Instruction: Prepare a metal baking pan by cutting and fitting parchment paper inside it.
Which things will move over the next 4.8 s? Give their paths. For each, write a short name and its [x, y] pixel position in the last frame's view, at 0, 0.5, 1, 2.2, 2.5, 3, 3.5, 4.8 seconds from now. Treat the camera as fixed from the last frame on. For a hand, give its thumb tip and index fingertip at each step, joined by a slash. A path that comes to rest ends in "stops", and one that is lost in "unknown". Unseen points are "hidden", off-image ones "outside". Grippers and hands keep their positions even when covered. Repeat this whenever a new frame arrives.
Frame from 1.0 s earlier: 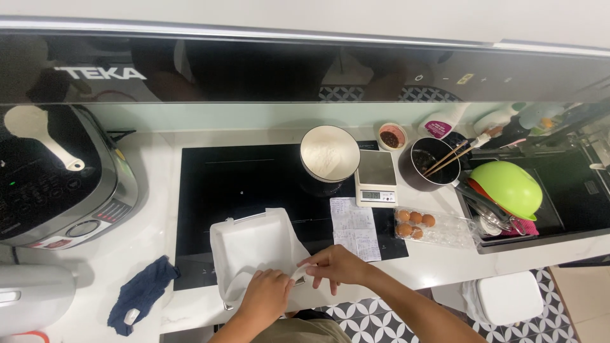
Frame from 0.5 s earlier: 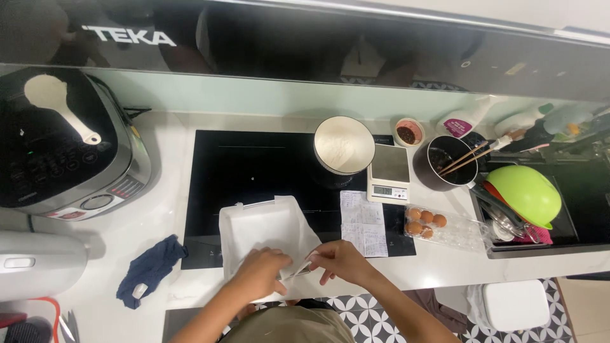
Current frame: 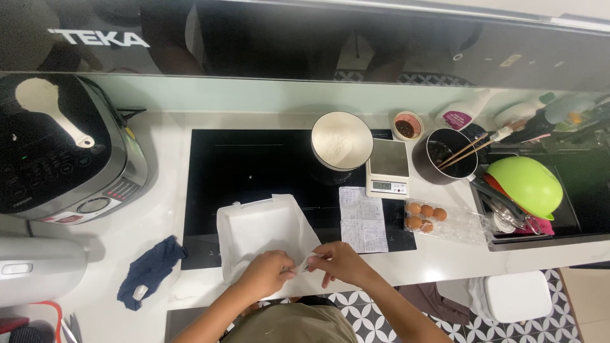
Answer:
white parchment paper: [264, 236] [261, 233] [259, 233] [256, 233] [256, 235] [261, 241] [261, 237] [257, 218]
square metal baking pan: [264, 244] [264, 244] [264, 244] [262, 243] [262, 242] [262, 244] [261, 240] [259, 221]
left hand: [294, 276]/[292, 272] [282, 264]/[280, 263] [286, 255]/[279, 257] [262, 268]/[265, 266] [259, 273]/[261, 271] [244, 281]/[245, 247] [229, 273]/[238, 246] [246, 291]/[224, 268]
right hand: [311, 259]/[310, 262] [310, 259]/[313, 256] [300, 268]/[304, 262] [279, 244]/[271, 233] [287, 250]/[273, 217] [289, 248]/[271, 216] [301, 259]/[285, 233] [298, 228]/[273, 197]

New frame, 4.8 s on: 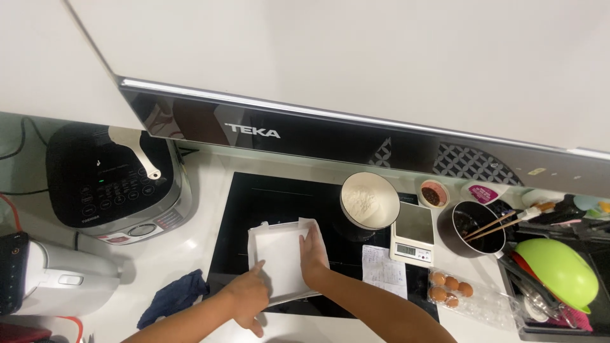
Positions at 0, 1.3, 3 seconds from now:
white parchment paper: [283, 259] [281, 256] [296, 210]
square metal baking pan: [285, 263] [281, 262] [296, 213]
left hand: [266, 335]/[246, 307] [249, 296]/[258, 260] outside/[206, 332]
right hand: [322, 274]/[300, 239] [330, 276]/[302, 255] [270, 245]/[267, 235]

